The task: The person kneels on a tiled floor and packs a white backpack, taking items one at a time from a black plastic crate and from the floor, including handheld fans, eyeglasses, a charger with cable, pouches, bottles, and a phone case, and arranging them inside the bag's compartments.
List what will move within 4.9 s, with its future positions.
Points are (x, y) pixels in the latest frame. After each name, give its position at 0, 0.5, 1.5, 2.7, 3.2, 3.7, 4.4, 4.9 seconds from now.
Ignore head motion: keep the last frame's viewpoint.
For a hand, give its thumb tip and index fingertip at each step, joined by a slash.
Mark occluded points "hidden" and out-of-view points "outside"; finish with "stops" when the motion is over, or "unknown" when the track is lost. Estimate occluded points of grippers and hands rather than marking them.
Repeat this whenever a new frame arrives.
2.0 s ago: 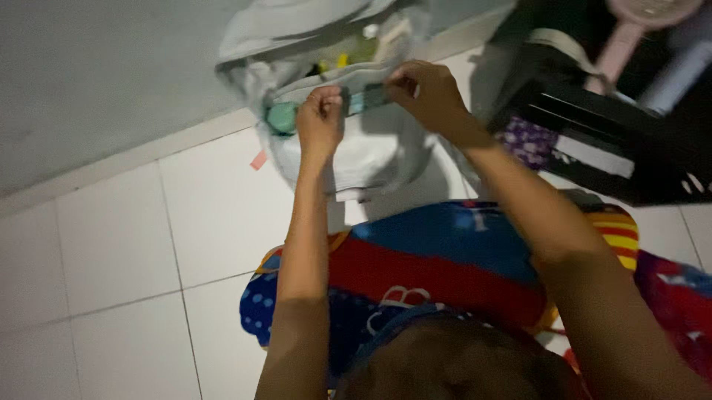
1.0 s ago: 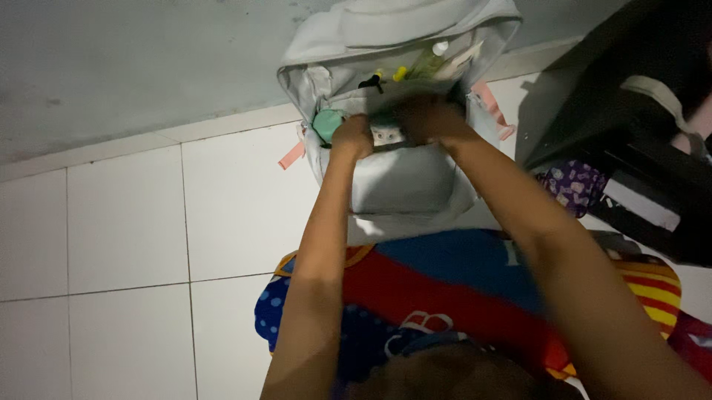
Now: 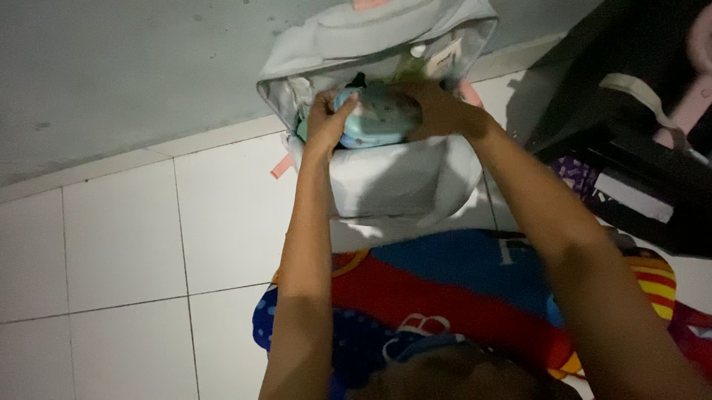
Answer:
teal cartoon pencil case: (384, 117) (379, 116) (431, 141) (607, 186) (604, 187) (618, 195) (630, 186) (620, 194)
left hand: (356, 96)/(339, 97) (345, 114)/(335, 99) (386, 94)/(377, 84) (554, 167)/(552, 166) (539, 139)/(540, 145) (534, 132)/(541, 135) (542, 140)/(549, 149) (423, 105)/(424, 98)
right hand: (407, 141)/(387, 86) (396, 141)/(383, 85) (456, 161)/(462, 123) (644, 164)/(654, 167) (650, 168)/(672, 166) (658, 209)/(657, 220) (676, 202)/(698, 212) (451, 106)/(450, 100)

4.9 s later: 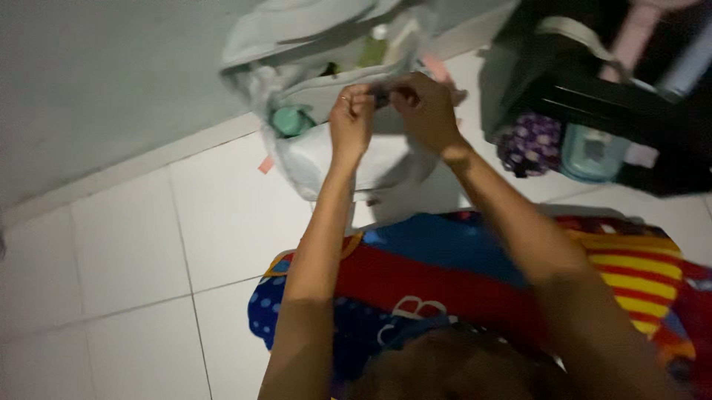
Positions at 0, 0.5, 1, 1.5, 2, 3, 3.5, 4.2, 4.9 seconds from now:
mint green water bottle: (291, 121) (293, 122) (288, 125) (311, 102) (349, 92) outside outside outside outside
left hand: (372, 96)/(373, 89) (290, 132)/(274, 120) (291, 139)/(261, 111) (321, 146)/(273, 89) (356, 145)/(318, 80) outside outside (691, 91)/outside (320, 121)/(320, 113)
right hand: (396, 94)/(396, 89) (302, 132)/(294, 110) (284, 140)/(274, 107) (298, 112)/(285, 58) (332, 75)/(325, 26) outside outside outside (352, 101)/(350, 94)

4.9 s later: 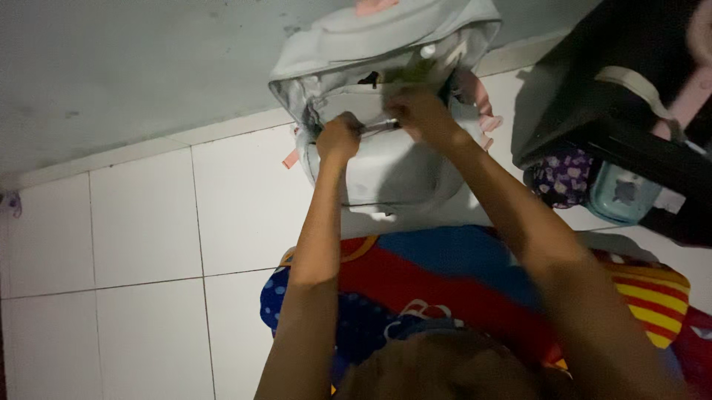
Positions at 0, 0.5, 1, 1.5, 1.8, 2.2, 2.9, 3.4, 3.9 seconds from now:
purple phone-shaped case: (378, 127) (372, 131) (380, 131) (380, 108) (364, 110) (408, 119) (554, 227) (593, 170) (567, 166)
left hand: (356, 129)/(356, 121) (362, 138)/(353, 131) (370, 132)/(355, 131) (355, 114)/(338, 87) (313, 110)/(296, 87) (325, 100)/(340, 99) (498, 171)/(501, 168) (553, 190)/(559, 184) (556, 172)/(550, 170)
right hand: (392, 115)/(391, 107) (383, 130)/(388, 118) (386, 136)/(390, 109) (399, 104)/(381, 79) (407, 105)/(405, 62) (474, 106)/(465, 102) (604, 269)/(586, 255) (604, 197)/(599, 192) (579, 171)/(583, 174)

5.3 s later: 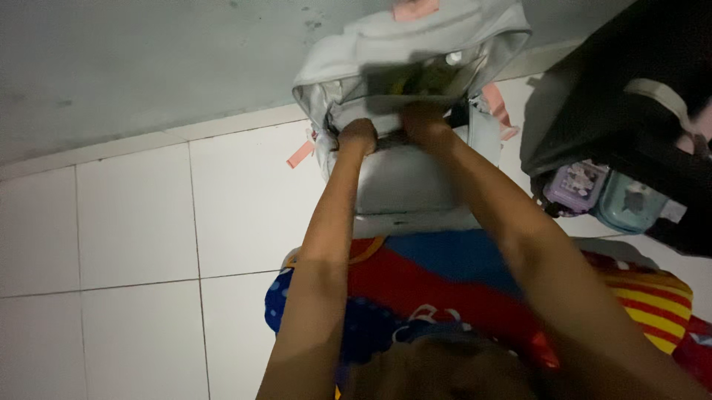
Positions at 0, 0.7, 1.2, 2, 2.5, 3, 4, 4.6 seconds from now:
white backpack: (409, 111) (409, 111) (409, 111) (409, 111) (409, 111) (409, 111) (409, 111) (410, 129)
lavender rectangular pencil box: hidden (392, 143) (390, 141) (409, 135) (511, 193) (619, 236) (597, 177) (595, 177)
left hand: (366, 142)/(365, 139) (374, 143)/(368, 135) (362, 138)/(357, 134) (370, 136)/(340, 107) (476, 173)/(461, 144) (591, 229)/(578, 211) (583, 191)/(564, 174) (443, 178)/(421, 142)
right hand: (406, 126)/(412, 123) (410, 133)/(414, 128) (414, 135)/(414, 127) (438, 141)/(446, 115) (536, 202)/(538, 191) (648, 241)/(639, 238) (631, 150)/(636, 153) (462, 143)/(460, 136)

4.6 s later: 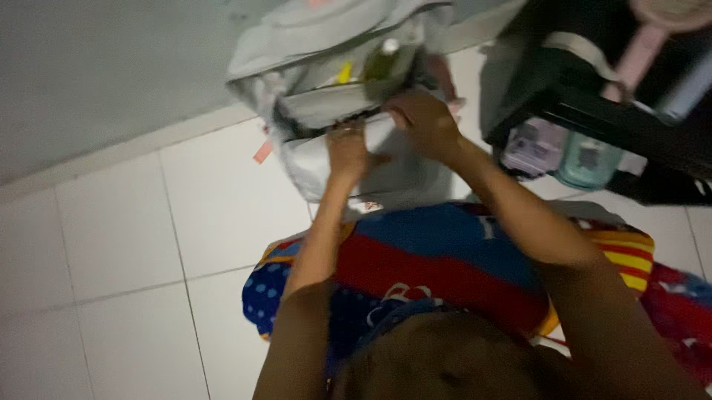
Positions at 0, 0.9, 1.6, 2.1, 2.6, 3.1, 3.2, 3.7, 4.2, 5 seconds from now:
white backpack: (350, 109) (353, 117) (358, 111) (362, 88) (362, 88) (362, 88) (362, 88) (362, 88) (362, 88) (367, 106)
light blue pouch with round window: hidden hidden hidden (348, 116) (401, 122) (532, 178) (560, 177) (603, 158) (594, 148) (604, 153)
left hand: (389, 154)/(363, 121) (358, 165)/(357, 163) (325, 144)/(332, 96) (328, 133)/(311, 105) (381, 137)/(368, 110) (514, 177)/(510, 154) (534, 181)/(533, 159) (595, 153)/(607, 114) (585, 160)/(592, 137) (333, 137)/(325, 137)
right hand: (399, 116)/(398, 109) (357, 104)/(359, 98) (366, 110)/(368, 108) (389, 100)/(381, 88) (427, 145)/(428, 128) (560, 205)/(561, 177) (586, 204)/(587, 179) (633, 149)/(636, 139) (628, 133)/(648, 126) (350, 116)/(347, 113)

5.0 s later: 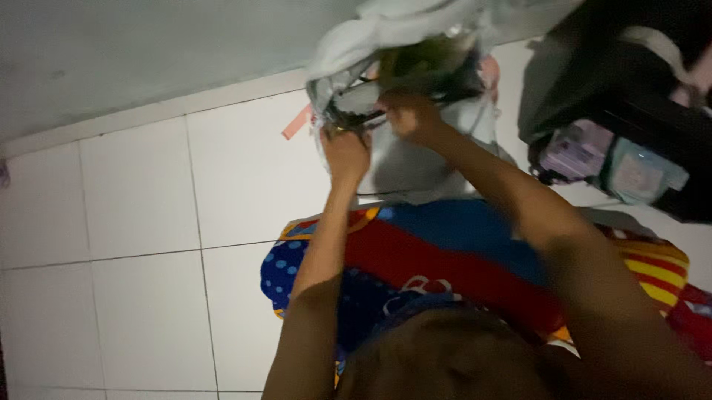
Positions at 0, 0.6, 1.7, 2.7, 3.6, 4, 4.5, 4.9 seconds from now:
white backpack: (403, 100) (428, 104) (410, 85) (410, 85) (410, 85) (410, 85) (396, 82) (390, 90)
small clear plastic packet: hidden hidden (389, 116) outside outside outside outside outside
left hand: (368, 130)/(359, 129) (355, 152)/(345, 135) (394, 130)/(389, 119) (637, 96)/(644, 72) (706, 110)/outside (521, 94)/(516, 73) (334, 11)/outside (313, 25)/(315, 20)
right hand: (386, 110)/(383, 106) (340, 126)/(342, 119) (402, 122)/(409, 105) outside outside outside (457, 22)/outside (444, 34)/(440, 23)

